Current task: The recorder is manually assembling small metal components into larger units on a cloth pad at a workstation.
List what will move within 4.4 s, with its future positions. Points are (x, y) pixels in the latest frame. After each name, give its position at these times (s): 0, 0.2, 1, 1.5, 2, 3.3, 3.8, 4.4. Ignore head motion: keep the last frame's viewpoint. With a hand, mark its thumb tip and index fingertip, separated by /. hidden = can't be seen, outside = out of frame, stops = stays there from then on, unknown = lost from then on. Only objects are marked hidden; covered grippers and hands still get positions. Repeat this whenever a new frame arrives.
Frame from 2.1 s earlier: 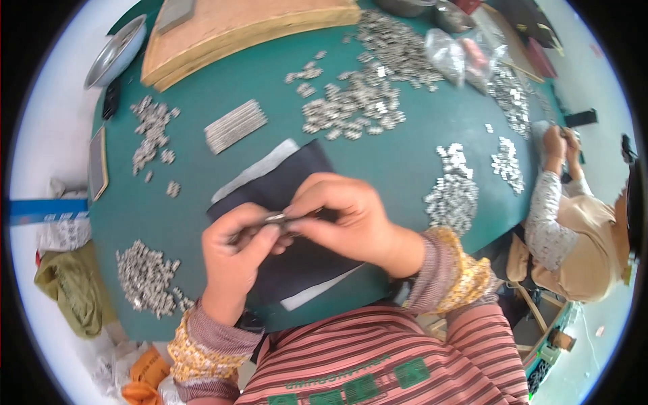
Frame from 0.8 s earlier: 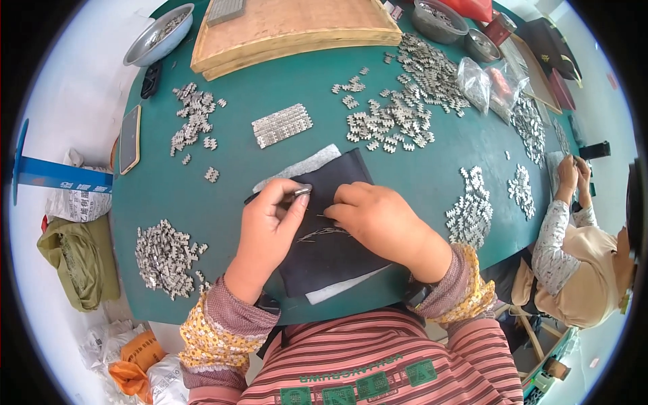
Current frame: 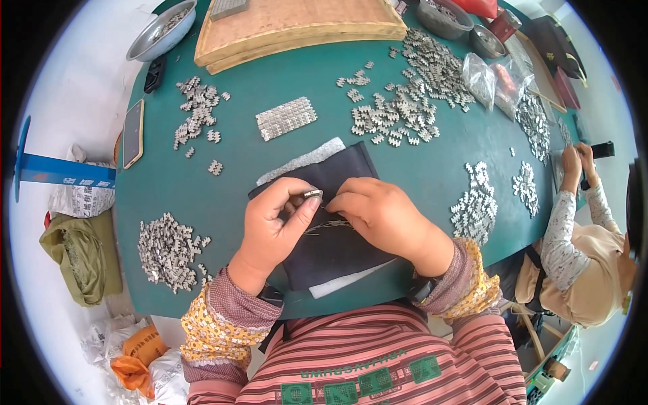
metal watch band section: (311, 194) (322, 205) (326, 217) (319, 209) (339, 229) (238, 276) (223, 261) (206, 234)
small toothed metal link: (216, 167) (216, 167) (216, 167) (216, 167) (216, 167) hidden (228, 178) (238, 294)
left hand: (314, 200)/(312, 192) (321, 209)/(320, 203) (326, 223)/(327, 215) (324, 213)/(321, 211) (337, 237)/(336, 230) (246, 276)/(241, 272) (228, 262)/(224, 261) (209, 234)/(205, 232)
right hand: (347, 213)/(335, 206) (347, 207)/(342, 199) (342, 219)/(341, 210) (342, 216)/(324, 204) (363, 174)/(353, 162) (239, 178)/(229, 177) (241, 178)/(232, 175) (271, 313)/(260, 270)

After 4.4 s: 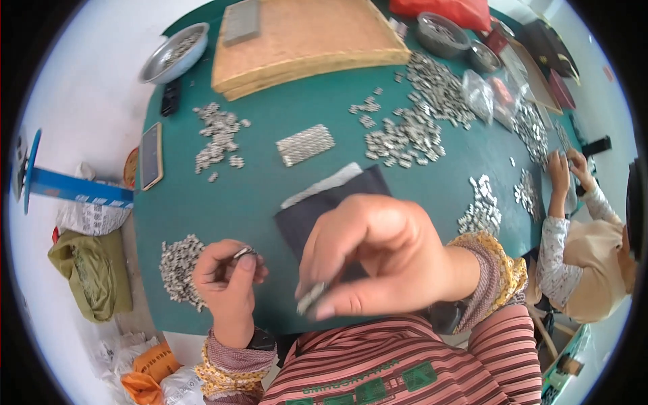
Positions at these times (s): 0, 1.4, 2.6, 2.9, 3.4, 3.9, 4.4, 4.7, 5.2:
metal watch band section: (243, 253) (332, 284) (367, 282) (368, 257) (363, 245) (351, 243) (369, 271) (376, 292) (378, 289)
small toothed metal link: (312, 297) (385, 260) (393, 257) (384, 256) (375, 252) (364, 246) (396, 268) (395, 285) (394, 280)
left hand: (246, 253)/(242, 251) (350, 282)/(334, 261) (373, 299)/(374, 271) (372, 263)/(367, 251) (370, 248)/(363, 247) (362, 249)/(355, 246) (368, 289)/(371, 259) (363, 310)/(372, 284) (371, 300)/(375, 281)
right hand: (324, 315)/(321, 278) (409, 267)/(407, 256) (415, 267)/(413, 271) (405, 266)/(406, 264) (400, 264)/(398, 258) (386, 257)/(383, 257) (416, 269)/(409, 260) (424, 286)/(412, 280) (418, 274)/(411, 276)

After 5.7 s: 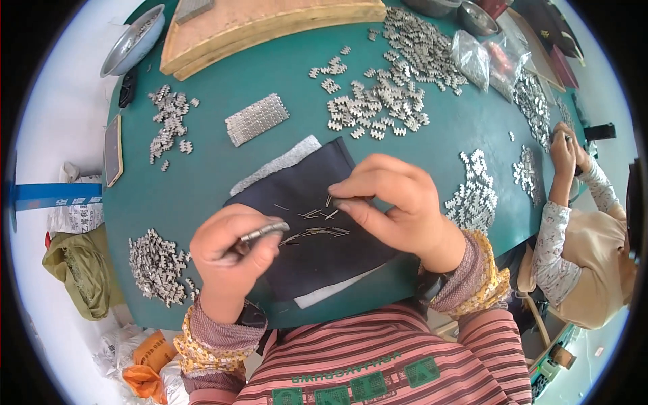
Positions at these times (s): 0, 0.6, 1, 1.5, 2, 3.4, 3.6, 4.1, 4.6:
metal watch band section: (261, 233) (281, 218) (286, 213) (284, 214) (276, 200) (318, 321) (324, 326) (314, 321) (310, 261)
left hand: (280, 236)/(278, 224) (295, 223)/(298, 214) (298, 220)/(300, 214) (295, 219)/(296, 216) (287, 205)/(287, 200) (335, 316)/(342, 302) (320, 319)/(338, 307) (327, 323)/(329, 304) (319, 268)/(320, 256)
right hand: (341, 217)/(335, 202) (343, 216)/(336, 212) (343, 219)/(338, 215) (332, 215)/(328, 207) (325, 221)/(320, 211) (359, 307)/(354, 295) (364, 317)/(355, 312) (363, 301)/(354, 300) (338, 246)/(328, 241)

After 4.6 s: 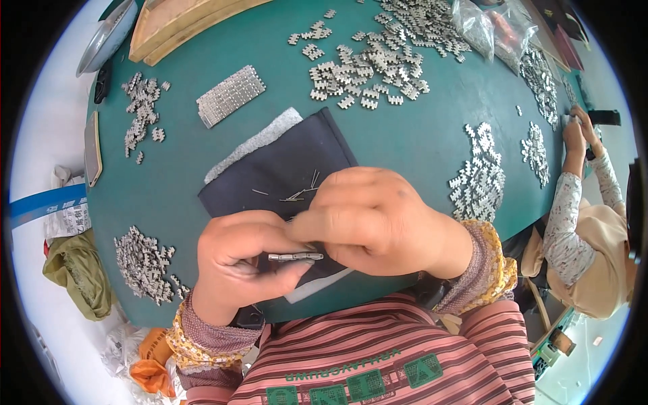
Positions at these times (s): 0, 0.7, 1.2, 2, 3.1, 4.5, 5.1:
metal watch band section: (295, 257) (290, 314) (293, 323) (293, 280) (270, 263) (290, 345) (305, 334)
left hand: (306, 265)/(306, 252) (312, 311)/(310, 291) (316, 316)/(311, 297) (312, 280)/(303, 266) (293, 269)/(284, 254) (313, 343)/(315, 318) (319, 325)/(322, 306)
right hand: (327, 238)/(313, 235) (345, 300)/(330, 292) (346, 310)/(334, 303) (336, 272)/(324, 270) (320, 259)/(313, 257) (351, 320)/(329, 318) (362, 313)/(341, 295)

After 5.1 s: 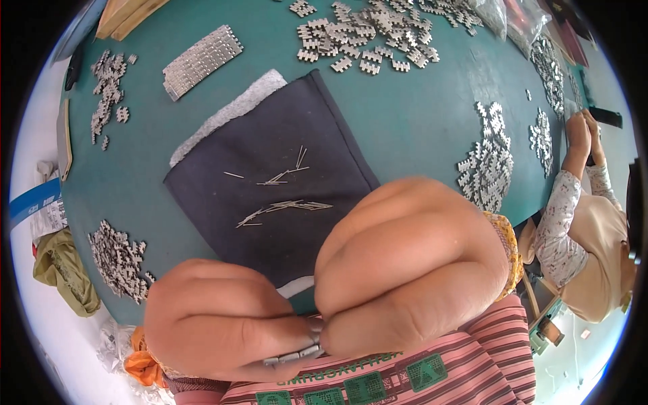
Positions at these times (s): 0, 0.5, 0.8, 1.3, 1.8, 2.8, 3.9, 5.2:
metal watch band section: (294, 355) (292, 364) (288, 381) (290, 384) (276, 284) (295, 350) (298, 291) (255, 265)
left hand: (310, 342)/(312, 324) (303, 366)/(305, 343) (319, 385)/(304, 359) (333, 378)/(288, 363) (294, 290)/(285, 281) (307, 335)/(313, 314) (306, 291)/(301, 276) (281, 267)/(279, 253)
right hand: (366, 346)/(339, 321) (350, 342)/(329, 338) (349, 363)/(328, 356) (363, 380)/(338, 362) (338, 293)/(321, 273) (362, 365)/(333, 349) (332, 277)/(317, 265) (324, 269)/(274, 259)

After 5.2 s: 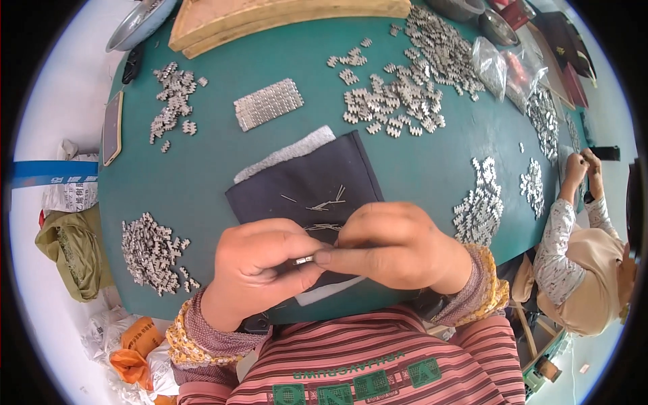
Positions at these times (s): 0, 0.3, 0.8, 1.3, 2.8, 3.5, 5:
metal watch band section: (304, 260) (302, 286) (229, 310) (190, 292) (295, 238) (287, 193) (279, 192)
small toothed metal link: (188, 128) (188, 128) (180, 156) (171, 203) (325, 240) hidden hidden
left hand: (321, 266)/(324, 253) (305, 293)/(308, 282) (240, 312)/(235, 306) (199, 294)/(201, 287) (320, 247)/(319, 242) (301, 193)/(300, 189) (295, 190)/(292, 187)
right hand: (352, 270)/(323, 254) (322, 247)/(292, 233) (209, 133)/(198, 127) (191, 198)/(175, 193) (350, 264)/(338, 253) (343, 231)/(340, 226) (344, 222)/(329, 210)

